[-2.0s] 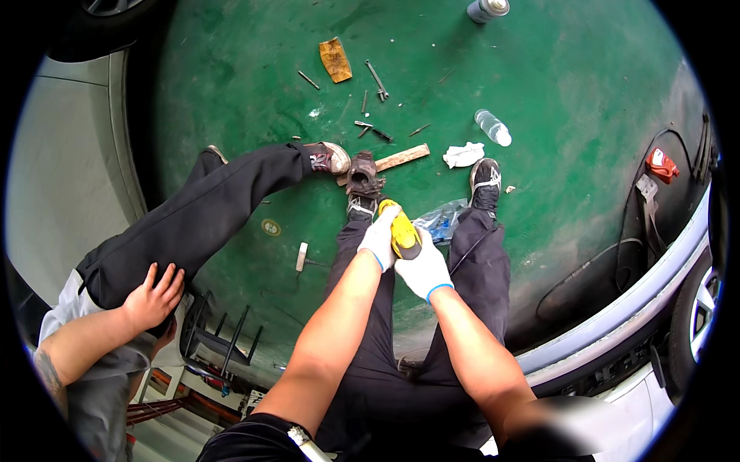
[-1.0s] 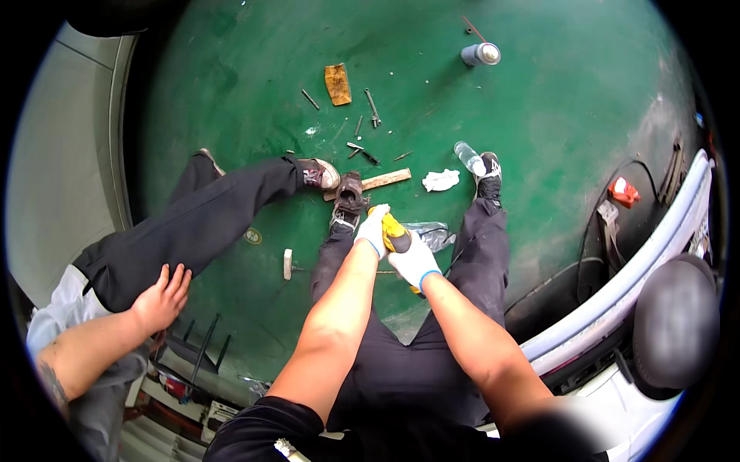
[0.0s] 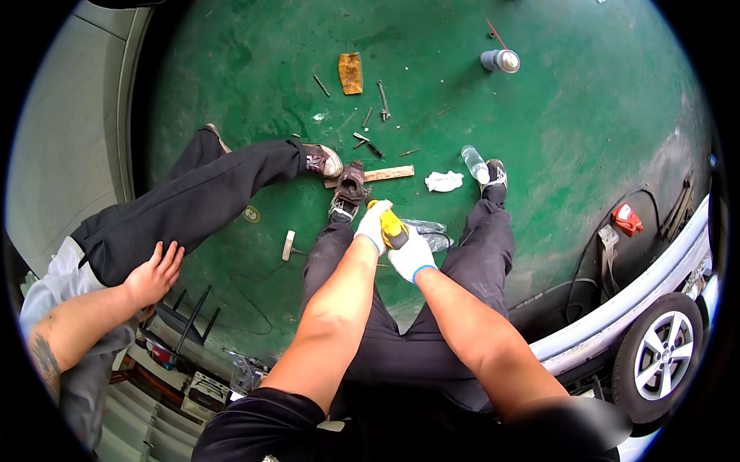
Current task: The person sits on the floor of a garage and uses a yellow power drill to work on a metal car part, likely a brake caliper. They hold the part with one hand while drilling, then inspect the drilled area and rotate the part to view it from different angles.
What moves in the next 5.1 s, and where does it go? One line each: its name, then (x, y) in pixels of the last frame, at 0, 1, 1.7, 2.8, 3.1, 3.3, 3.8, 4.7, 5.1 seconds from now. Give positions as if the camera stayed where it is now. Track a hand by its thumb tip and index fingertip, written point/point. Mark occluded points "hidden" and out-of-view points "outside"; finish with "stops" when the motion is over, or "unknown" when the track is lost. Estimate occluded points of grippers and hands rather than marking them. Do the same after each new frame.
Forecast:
right hand: (392, 250)/(402, 226) (386, 249)/(406, 227) (382, 236)/(397, 230) stops

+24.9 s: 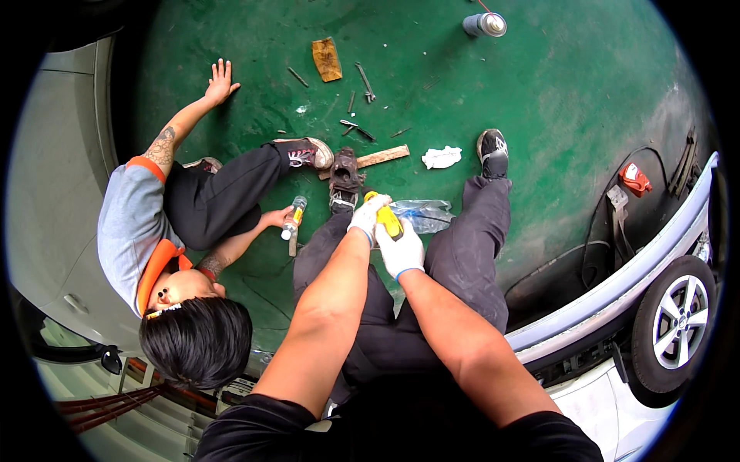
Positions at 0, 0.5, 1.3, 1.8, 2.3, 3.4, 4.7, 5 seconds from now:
yellow power drill: (387, 217) (387, 218) (391, 218) (388, 221) (415, 240) (520, 148) (484, 210) (484, 210)
left hand: (386, 197)/(386, 198) (386, 197)/(386, 198) (390, 199)/(390, 202) (383, 202)/(386, 205) (407, 222)/(406, 221) (354, 167)/(350, 161) (348, 183)/(329, 167) (363, 185)/(323, 169)
right hand: (379, 226)/(397, 218) (378, 227)/(397, 219) (383, 229)/(398, 221) (376, 243)/(399, 224) (416, 268)/(430, 235) (530, 157)/(526, 150) (402, 362)/(372, 351) (505, 268)/(512, 239)

